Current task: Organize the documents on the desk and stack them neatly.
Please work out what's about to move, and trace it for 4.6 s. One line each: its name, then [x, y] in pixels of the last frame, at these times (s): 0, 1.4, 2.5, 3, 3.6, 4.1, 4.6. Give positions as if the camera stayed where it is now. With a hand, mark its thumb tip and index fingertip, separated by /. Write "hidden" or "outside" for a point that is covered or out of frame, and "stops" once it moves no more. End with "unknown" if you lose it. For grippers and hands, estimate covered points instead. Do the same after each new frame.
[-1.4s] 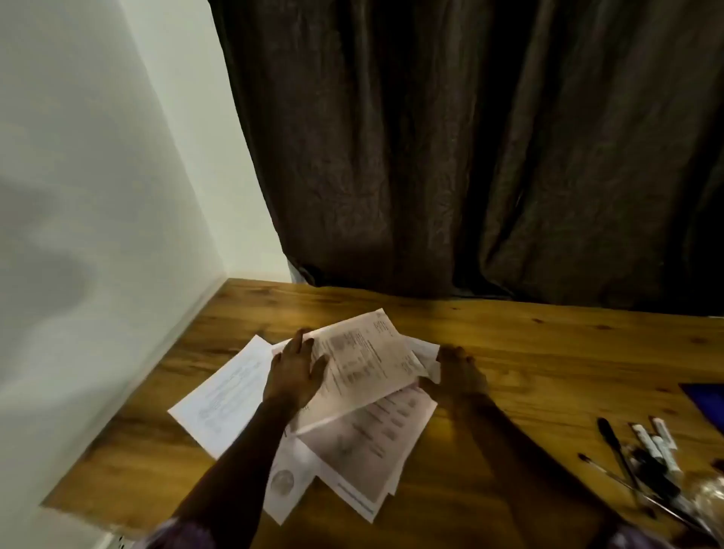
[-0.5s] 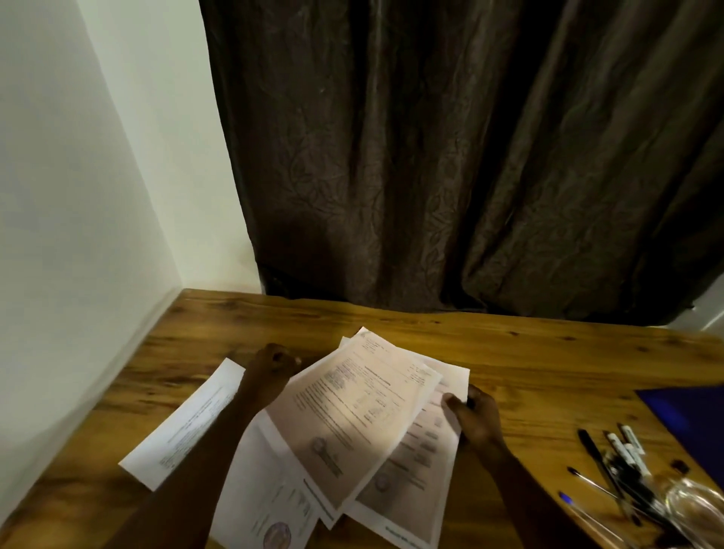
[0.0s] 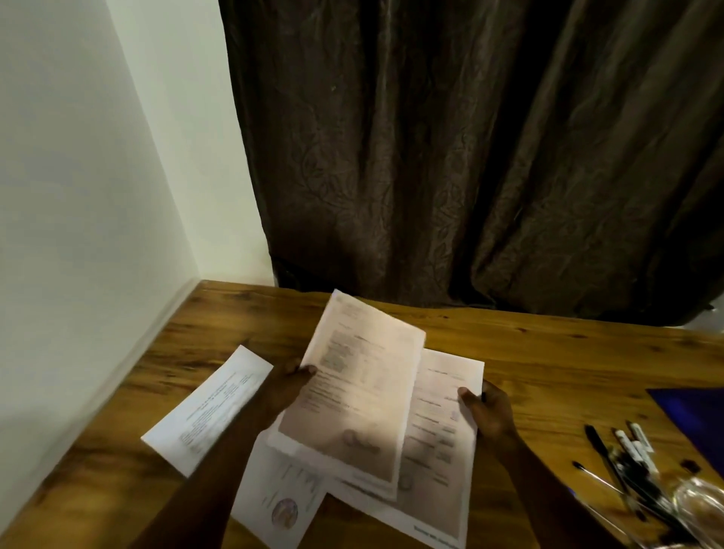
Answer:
stack of printed documents: [356, 391] [319, 452] [236, 376] [280, 404] [325, 419] [225, 381] [196, 398]
pink printed sheet: [436, 441] [371, 370] hidden hidden hidden hidden hidden
white stamped sheet: [423, 366] [423, 366] [395, 419] [425, 398] [334, 418] hidden hidden
white stamped sheet: [226, 436] [226, 436] [226, 436] [226, 436] [226, 436] [226, 436] [299, 415]
left hand: [315, 366]/[320, 362] [273, 405]/[281, 395] [211, 407]/[215, 405] [237, 410]/[226, 391] [270, 397]/[278, 393] [180, 409]/[181, 409] [158, 439]/[166, 435]
right hand: [459, 392]/[458, 385] [404, 343]/[407, 342] [417, 398]/[442, 391] [451, 377]/[464, 367] [366, 387]/[386, 355] [353, 397]/[361, 387] [349, 417]/[350, 403]

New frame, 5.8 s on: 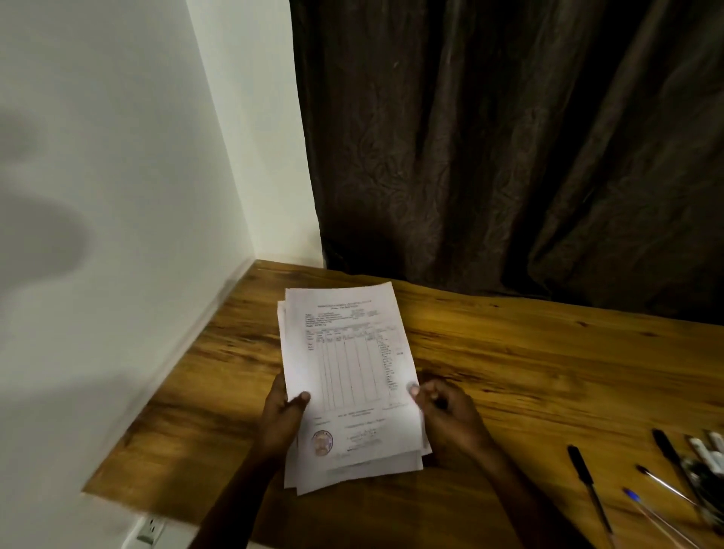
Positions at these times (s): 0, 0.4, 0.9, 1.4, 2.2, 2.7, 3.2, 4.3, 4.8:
stack of printed documents: [353, 383] [364, 372] [319, 354] [373, 379] [389, 396] [430, 382] [375, 376] [390, 320] [393, 317]
left hand: [309, 392]/[301, 370] [322, 379]/[323, 360] [281, 363]/[279, 359] [319, 380]/[315, 371] [330, 384]/[330, 374] [256, 355]/[257, 355] [322, 366]/[323, 361] [354, 347]/[346, 326] [367, 369]/[357, 348]
right hand: [410, 390]/[408, 393] [423, 382]/[416, 381] [475, 349]/[476, 349] [432, 381]/[432, 373] [428, 396]/[433, 376] [468, 391]/[475, 378] [430, 387]/[435, 369] [419, 360]/[427, 330] [414, 376]/[421, 355]

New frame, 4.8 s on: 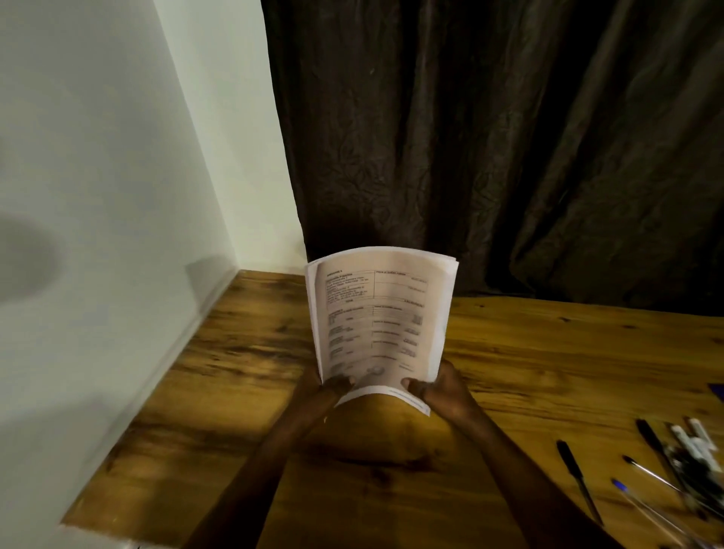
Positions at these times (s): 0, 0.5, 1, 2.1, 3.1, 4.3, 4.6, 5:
stack of printed documents: [380, 323] [384, 324] [400, 320] [378, 345] [382, 339] [425, 375] [455, 404] [549, 421]
left hand: [356, 376]/[345, 355] [354, 380]/[339, 364] [346, 374]/[344, 365] [331, 366]/[319, 348] [331, 363]/[324, 344] [331, 351]/[356, 367] [400, 372]/[407, 377] [501, 388]/[508, 383]
right hand: [403, 381]/[409, 359] [408, 385]/[417, 367] [410, 374]/[416, 354] [441, 367]/[443, 351] [446, 362]/[450, 346] [468, 377]/[462, 364] [496, 387]/[492, 373] [599, 415]/[594, 395]

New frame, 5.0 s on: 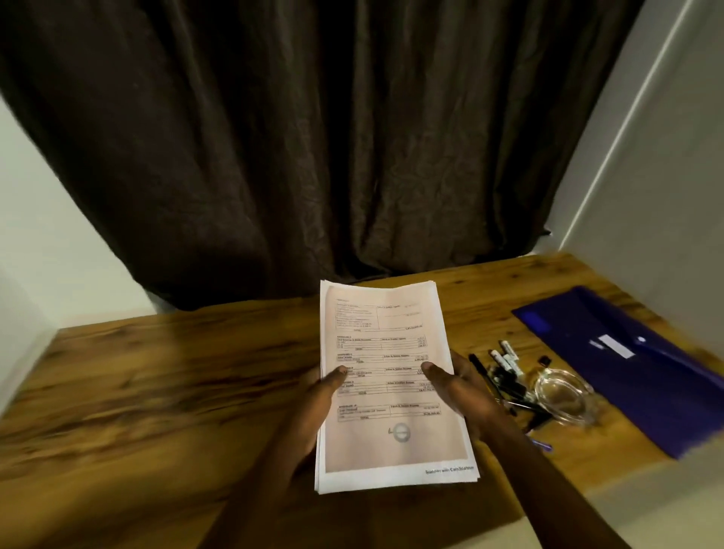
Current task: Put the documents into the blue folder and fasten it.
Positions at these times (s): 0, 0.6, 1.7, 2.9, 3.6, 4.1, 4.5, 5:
stack of printed documents: [390, 385] [630, 355] [711, 393] [708, 354] [691, 387] [686, 369] [718, 364] outside
blue plastic folder: [622, 362] [622, 362] outside outside [669, 278] [660, 277] [694, 268] [692, 278]
left hand: [346, 371]/[353, 363] [514, 325]/[523, 327] [634, 332]/[634, 339] [572, 254]/[556, 249] [561, 268]/[556, 261] [572, 326]/[565, 318] [602, 356]/[595, 318] [603, 357]/[587, 333]
right hand: [425, 365]/[419, 350] [678, 354]/[672, 345] outside outside outside outside outside outside

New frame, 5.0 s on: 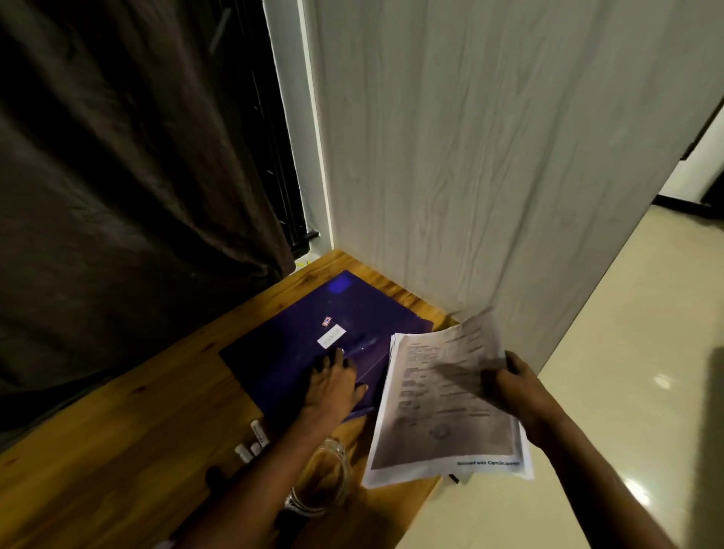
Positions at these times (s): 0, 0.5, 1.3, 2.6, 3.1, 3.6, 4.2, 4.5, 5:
stack of printed documents: [446, 402] [408, 378] [364, 343] hidden hidden hidden hidden hidden hidden
left hand: [363, 385]/[347, 359] [332, 372]/[350, 357] [336, 360]/[358, 338] [350, 367]/[339, 369] [338, 375]/[339, 352] [342, 381]/[337, 356] [342, 379]/[339, 358] [339, 374]/[336, 354] [257, 342]/[235, 345]
right hand: [480, 375]/[478, 359] [448, 369]/[445, 356] [382, 354]/[378, 352] [371, 360]/[365, 334] [358, 380]/[346, 345] [355, 379]/[344, 348] [356, 376]/[343, 347] [354, 381]/[357, 343] [343, 369]/[351, 378]

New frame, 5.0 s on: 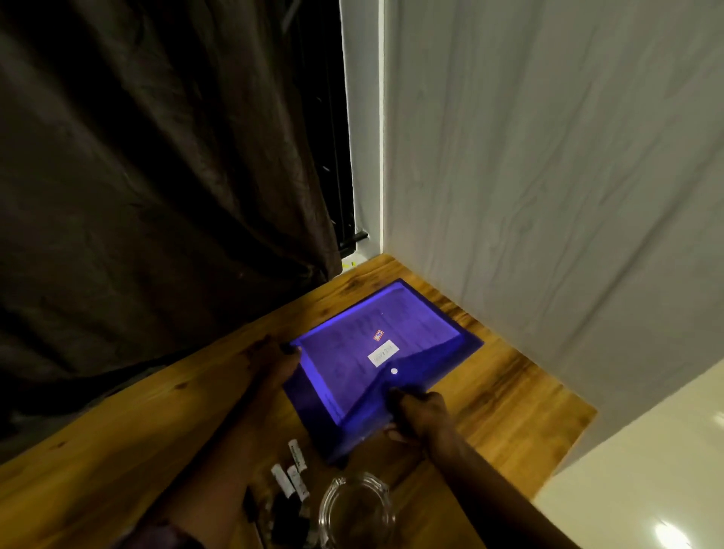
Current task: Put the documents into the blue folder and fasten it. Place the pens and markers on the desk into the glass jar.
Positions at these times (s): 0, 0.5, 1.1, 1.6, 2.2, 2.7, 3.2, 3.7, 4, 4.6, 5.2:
blue plastic folder: [376, 360] [366, 340] [427, 370] [427, 369] [436, 364] stops
white marker: [297, 455] [297, 455] [297, 455] [297, 455] [297, 455] [297, 455] [299, 452] [324, 450] [344, 517] outside outside
left hand: [299, 350]/[276, 349] [300, 327]/[302, 335] [402, 400]/[396, 405] [381, 411]/[374, 402] outside/[340, 486] outside/[327, 497] outside/[326, 503] outside/[321, 506] outside/[320, 510] outside/[321, 506] outside/[328, 509]
right hand: [389, 396]/[397, 405] [425, 357]/[415, 346] unknown

